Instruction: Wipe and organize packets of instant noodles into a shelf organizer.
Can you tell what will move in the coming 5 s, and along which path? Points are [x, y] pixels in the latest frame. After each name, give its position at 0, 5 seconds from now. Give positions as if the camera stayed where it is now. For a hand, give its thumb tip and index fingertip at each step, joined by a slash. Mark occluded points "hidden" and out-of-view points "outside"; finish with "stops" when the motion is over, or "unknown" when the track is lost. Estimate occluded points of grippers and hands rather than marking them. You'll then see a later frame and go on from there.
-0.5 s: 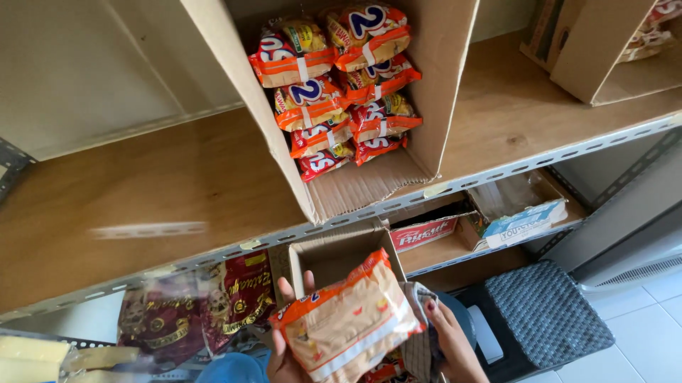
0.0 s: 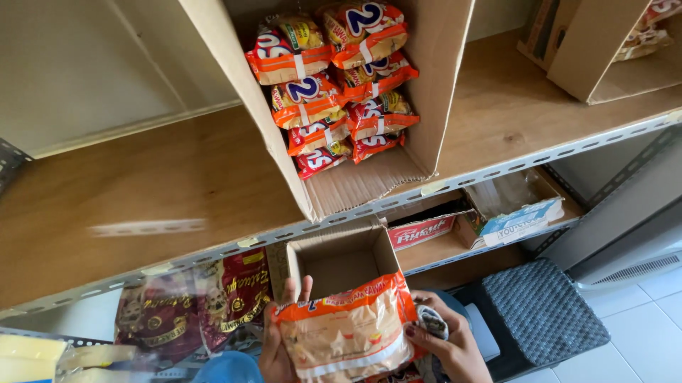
orange instant noodle packet: [343, 330] [339, 313]
grey checked cloth: [429, 324] [406, 316]
left hand: [273, 325]/[280, 310] outside/[350, 349]

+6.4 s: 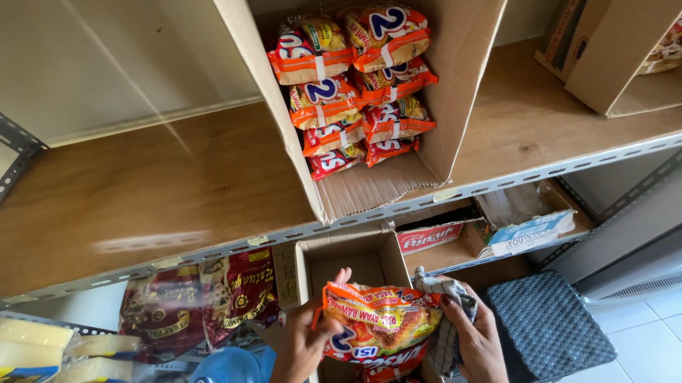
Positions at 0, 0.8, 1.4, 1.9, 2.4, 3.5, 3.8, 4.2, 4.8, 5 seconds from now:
orange instant noodle packet: [380, 323] [378, 331] [359, 312] [356, 306] [369, 302] [373, 315] [402, 327] [392, 320] [375, 309] [371, 301]
grey checked cloth: [448, 314] [453, 302] [385, 314] [418, 290] [447, 298] [413, 293] [463, 309] [471, 306] [409, 341] [397, 322]
left hand: [330, 311]/[344, 280] [328, 321]/[353, 289] [325, 317]/[347, 283] [304, 307]/[317, 278] [310, 308]/[328, 278] [333, 339]/[365, 302] [330, 338]/[363, 316] [323, 297]/[343, 275] [342, 307]/[380, 294] [345, 309]/[384, 297]
right hand: [446, 300]/[436, 283] [442, 318]/[466, 290] [384, 340]/[384, 306] [408, 311]/[408, 281] [417, 367]/[417, 345] [400, 316]/[406, 295] [458, 293]/[450, 279] [458, 309]/[455, 291] [404, 363]/[396, 343] [399, 351]/[393, 322]

